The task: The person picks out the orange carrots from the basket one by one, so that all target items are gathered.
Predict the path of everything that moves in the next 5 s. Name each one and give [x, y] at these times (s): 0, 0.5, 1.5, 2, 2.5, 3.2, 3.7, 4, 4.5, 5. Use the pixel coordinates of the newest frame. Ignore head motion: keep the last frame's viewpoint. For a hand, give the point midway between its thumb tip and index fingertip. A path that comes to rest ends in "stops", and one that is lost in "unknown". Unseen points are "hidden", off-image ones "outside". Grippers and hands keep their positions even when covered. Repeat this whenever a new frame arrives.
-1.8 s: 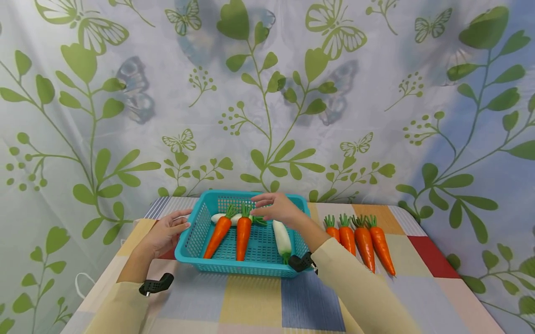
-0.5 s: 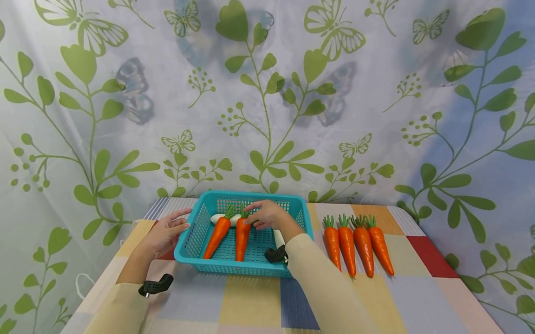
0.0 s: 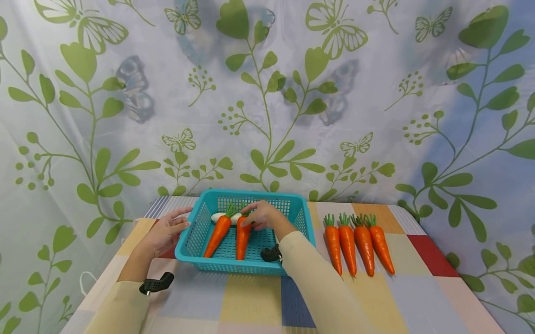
orange carrot with green top: [242, 236] [243, 236] [247, 233] [250, 226] [253, 222] [262, 219] [273, 220] [283, 221] [299, 227] [317, 229]
right hand: [244, 220] [244, 223] [244, 220] [249, 210] [252, 204] [262, 202] [274, 202] [285, 202] [302, 207] [320, 209]

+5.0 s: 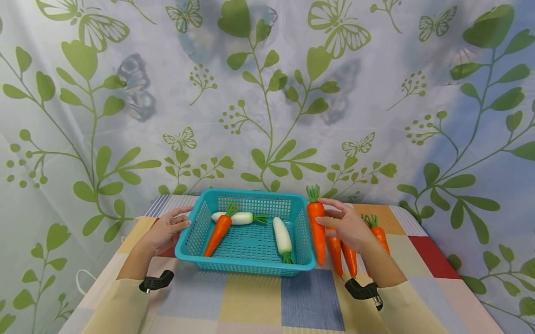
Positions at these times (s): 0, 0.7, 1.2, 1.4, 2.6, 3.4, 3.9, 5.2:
orange carrot with green top: [318, 230] [345, 237] [364, 241] [371, 243] [395, 245] stops
right hand: [321, 210] [349, 216] [369, 222] [377, 223] [398, 227] [398, 234] [400, 234] [401, 230]

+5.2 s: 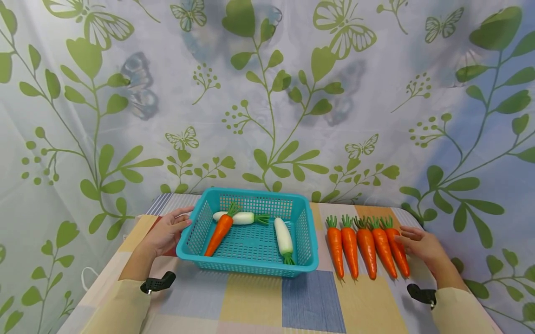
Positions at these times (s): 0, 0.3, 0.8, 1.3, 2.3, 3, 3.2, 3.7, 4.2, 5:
right hand: [403, 233] [402, 231] [388, 228] [367, 222] [323, 215] [292, 212] [283, 212] [262, 208] [250, 210] [237, 210]

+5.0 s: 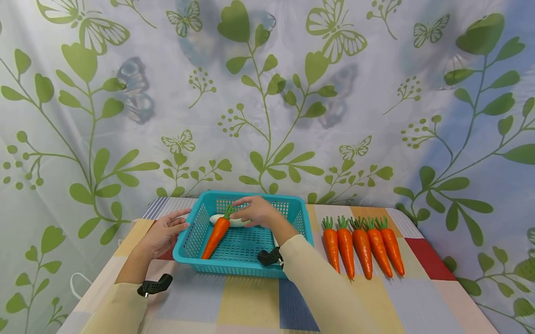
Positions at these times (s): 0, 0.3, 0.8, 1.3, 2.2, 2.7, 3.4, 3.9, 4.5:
orange carrot with green top: [217, 236] [217, 236] [217, 236] [216, 236] [217, 236] [224, 234] [231, 228] [237, 227] [244, 223]
right hand: [234, 212] [231, 213] [224, 220] [222, 222] [222, 224] [225, 221] [233, 214] [236, 212] [243, 208]

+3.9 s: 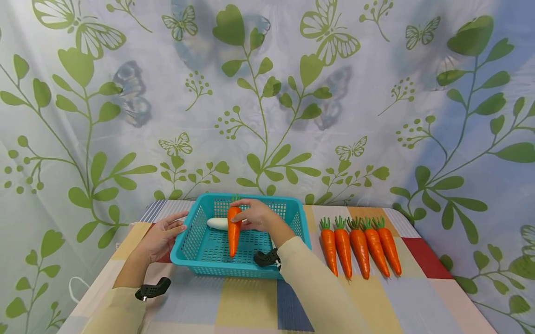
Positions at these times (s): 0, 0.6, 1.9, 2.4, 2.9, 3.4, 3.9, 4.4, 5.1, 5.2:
orange carrot with green top: [234, 228] [241, 224] [263, 228] [282, 230] [303, 233] [327, 239] [347, 242] [367, 245] [391, 246] [394, 246]
right hand: [233, 214] [241, 209] [264, 208] [285, 211] [307, 213] [331, 218] [354, 221] [373, 226] [397, 227] [400, 228]

